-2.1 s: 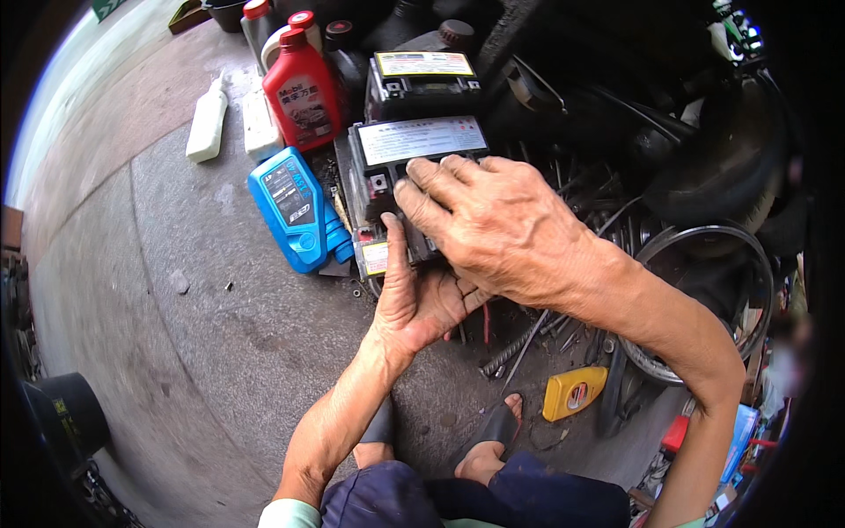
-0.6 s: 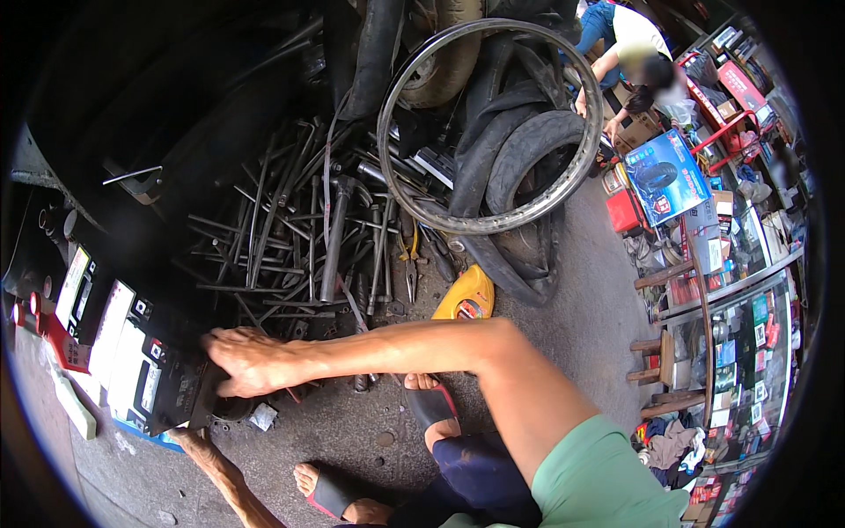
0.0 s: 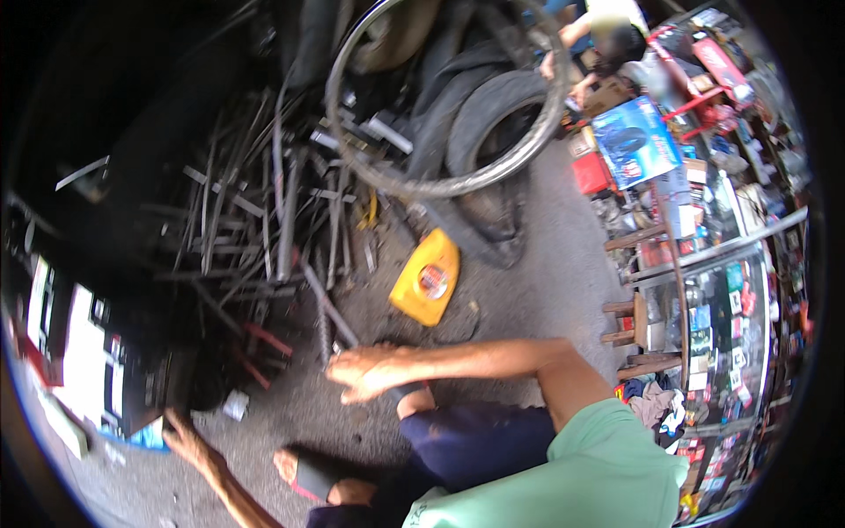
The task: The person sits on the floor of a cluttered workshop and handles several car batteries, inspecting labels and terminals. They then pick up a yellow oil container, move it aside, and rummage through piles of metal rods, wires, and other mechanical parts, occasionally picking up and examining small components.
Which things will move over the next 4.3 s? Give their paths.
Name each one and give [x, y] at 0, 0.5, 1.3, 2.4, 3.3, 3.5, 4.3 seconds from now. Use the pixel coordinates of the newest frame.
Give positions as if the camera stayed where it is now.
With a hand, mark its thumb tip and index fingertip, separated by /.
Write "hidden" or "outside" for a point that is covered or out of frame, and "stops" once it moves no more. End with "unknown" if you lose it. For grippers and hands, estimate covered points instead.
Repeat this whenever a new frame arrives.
yellow oil bottle: [426, 277] [416, 288] [399, 297] hidden [38, 376] stops
left hand: [168, 410]/[170, 406] [195, 433]/[164, 438] [279, 409]/[257, 399] [96, 454]/[81, 454] [73, 383]/[62, 379] [76, 379]/[65, 376] [255, 452]/[235, 442]
right hand: [345, 401]/[332, 374] [415, 271]/[425, 272] [423, 269]/[407, 267] [352, 406]/[336, 381] [353, 387]/[347, 374] [360, 380]/[353, 370] [417, 265]/[424, 257]

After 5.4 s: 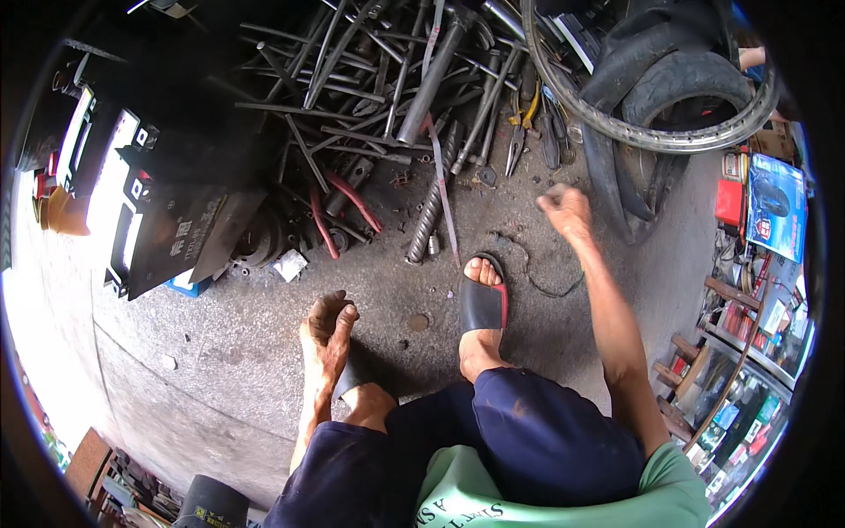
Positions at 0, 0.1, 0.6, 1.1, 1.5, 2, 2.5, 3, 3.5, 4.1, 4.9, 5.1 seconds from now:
long pinkish plastic strap: [440, 178] [440, 178] [482, 166] [406, 95] stops
short ribbed steel rebar: [434, 195] [434, 195] [434, 195] [439, 197] [441, 234] [483, 75] stops
red-handled pliers: [334, 205] [334, 205] [334, 205] [334, 205] [334, 205] [334, 205] [342, 200] [354, 234] [444, 104] outside stops
small white plastic packet: [291, 264] [291, 264] [291, 264] [291, 264] [291, 264] [291, 264] [291, 264] [291, 264] [291, 264] [291, 264] [336, 279] [354, 283]
dark round ring: hidden hidden hidden hidden hidden hidden hidden hidden [322, 243] [334, 240] [351, 248] [365, 274]
left hand: [350, 307]/[347, 296] [355, 307]/[352, 297] [354, 306]/[349, 297] [355, 298]/[349, 288] [357, 299]/[353, 289] [357, 301]/[350, 290] [352, 256]/[338, 256] [360, 284]/[357, 291] [400, 281]/[398, 293] [305, 273]/[287, 280] [339, 290]/[330, 294] [353, 289]/[342, 278]
right hand: [539, 199]/[546, 196] [485, 204]/[496, 204] [473, 175]/[475, 187] [426, 197]/[454, 213] [433, 239]/[444, 245] [478, 67]/[491, 86] [371, 182]/[367, 174] [365, 241]/[390, 243] [442, 111]/[447, 126] [356, 249]/[358, 240] [370, 235]/[369, 248] [365, 263]/[371, 275]

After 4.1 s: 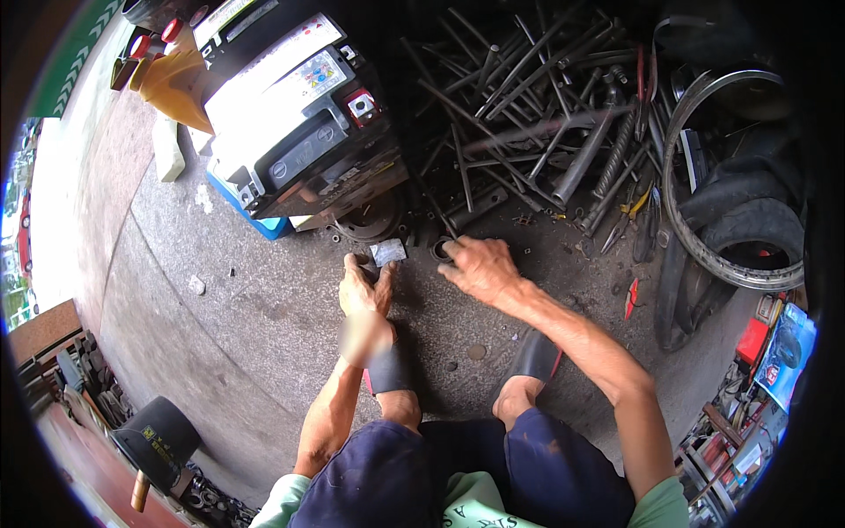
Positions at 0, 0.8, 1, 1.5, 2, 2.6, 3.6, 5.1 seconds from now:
small white plastic packet: [387, 252] [437, 286] [451, 297] [460, 307] [448, 311] [445, 307] [443, 304] [413, 288]
dark round ring: [445, 248] [486, 267] [471, 293] [476, 316] [463, 316] [460, 312] [450, 307] [404, 289]
left hand: [388, 264]/[365, 263] [427, 296]/[417, 296] [444, 300]/[437, 286] [461, 312]/[455, 297] [447, 315]/[444, 307] [445, 312]/[438, 304] [449, 307]/[444, 296] [429, 293]/[435, 272]
right hand: [449, 263]/[453, 255] [487, 259]/[480, 270] [467, 281]/[464, 294] [541, 262]/[537, 264] [632, 264]/[638, 260] [634, 272]/[640, 271] [648, 223]/[647, 227] [438, 285]/[431, 261]

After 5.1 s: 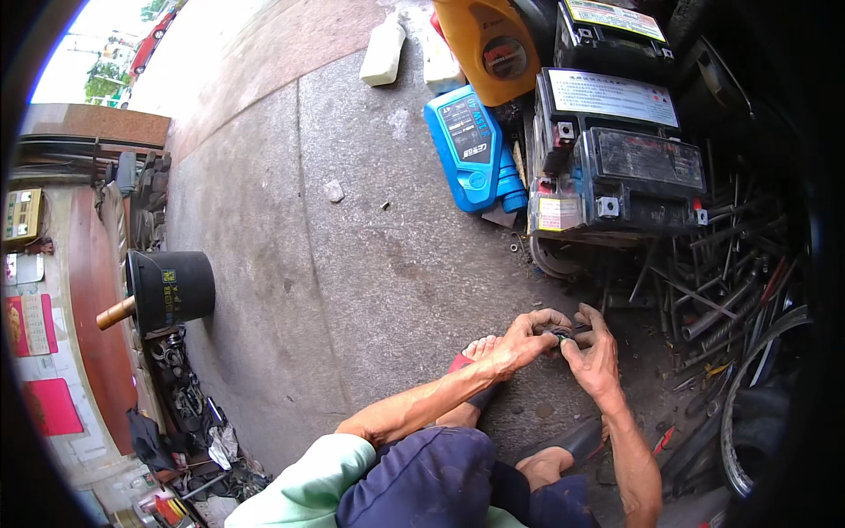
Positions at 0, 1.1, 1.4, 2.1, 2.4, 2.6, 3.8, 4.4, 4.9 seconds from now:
small white plastic packet: [554, 331] [549, 375] [560, 374] [556, 394] [552, 392] [547, 397] [521, 374] stops
dark round ring: [565, 333] [559, 378] [571, 379] [564, 400] [561, 398] [558, 402] [524, 363] stops
shiny metal socket: [617, 380] [617, 380] [617, 380] [617, 380] [617, 380] [617, 380] [619, 372] [705, 410] hidden
small flat grey scrap: [334, 191] [334, 191] [334, 191] [329, 185] [315, 184] [424, 232] hidden hidden hidden
small metal bolt: [385, 206] [425, 239] hidden hidden hidden hidden hidden hidden hidden
left hand: [558, 342]/[570, 329] [443, 250]/[439, 249] [435, 214]/[431, 214] [331, 183]/[325, 173] [322, 181]/[321, 185] [399, 235]/[401, 230] [529, 353]/[525, 361] stops
right hand: [569, 341]/[574, 317] [559, 375]/[555, 364] [567, 377]/[561, 368] [566, 395]/[560, 386] [561, 393]/[559, 384] [550, 395]/[547, 383] [605, 358]/[603, 371] [708, 397]/[693, 411] [711, 395]/[708, 406]

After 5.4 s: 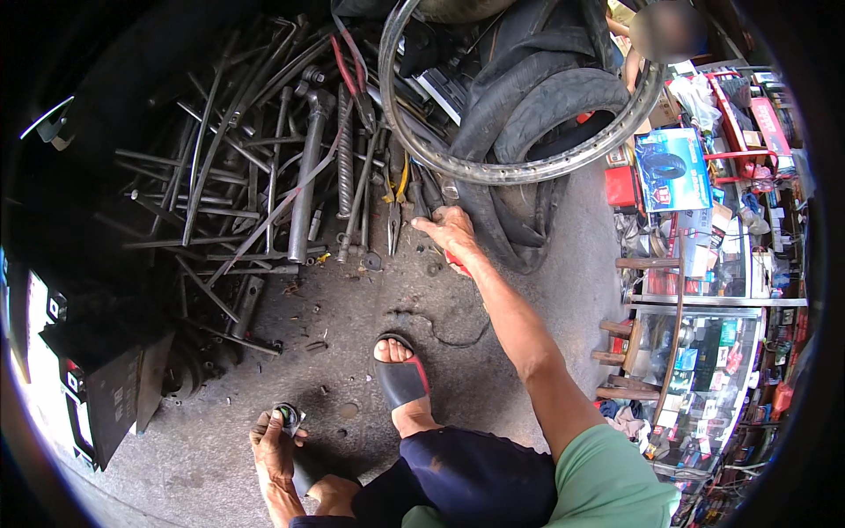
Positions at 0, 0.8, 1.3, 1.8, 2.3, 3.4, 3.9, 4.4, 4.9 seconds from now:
dark round ring: [285, 417] [279, 422] [283, 420] [274, 422] hidden [225, 365] hidden hidden hidden
yellow-handled needle-nose pliers: [395, 202] [395, 202] [395, 202] [370, 215] [293, 160] [293, 160] hidden hidden hidden
black-handled screwdriver: [422, 207] [273, 159] hidden hidden hidden hidden hidden hidden hidden
left hand: [276, 411]/[284, 417] [270, 414]/[279, 419] [273, 414]/[281, 420] [268, 412]/[274, 405] [200, 430]/[207, 411] [225, 353]/[236, 345] unknown
right hand: [414, 223]/[433, 225] [363, 210]/[383, 211] [381, 226]/[401, 228] [372, 250]/[366, 264] [355, 296]/[367, 238] [300, 365]/[295, 331] [471, 463]/[457, 434] unknown

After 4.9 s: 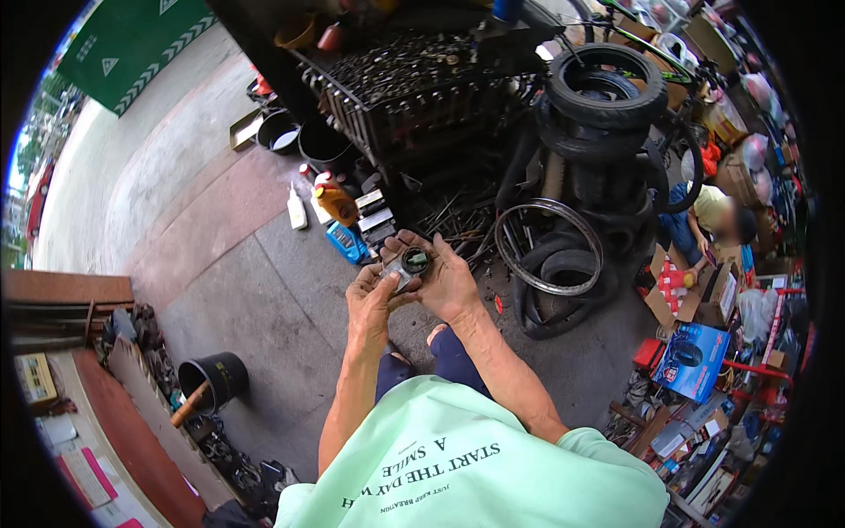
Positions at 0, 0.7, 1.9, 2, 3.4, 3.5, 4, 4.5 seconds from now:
small white plastic packet: [395, 273] hidden hidden hidden [172, 137] [178, 131] [200, 102] hidden
dark round ring: [416, 260] [334, 327] hidden hidden hidden hidden hidden hidden
left hand: [393, 272]/[394, 266] [302, 335]/[301, 325] [366, 429]/[377, 436] [371, 430]/[382, 436] [174, 293]/[177, 301] [164, 273]/[168, 282] [139, 164]/[142, 169] [138, 210]/[139, 218]
right hand: [439, 234]/[401, 233] [342, 309]/[327, 305] [228, 271]/[227, 271] [223, 268]/[222, 267] [178, 119]/[170, 128] [186, 114]/[176, 122] [210, 88]/[201, 95] [266, 67]/[272, 83]

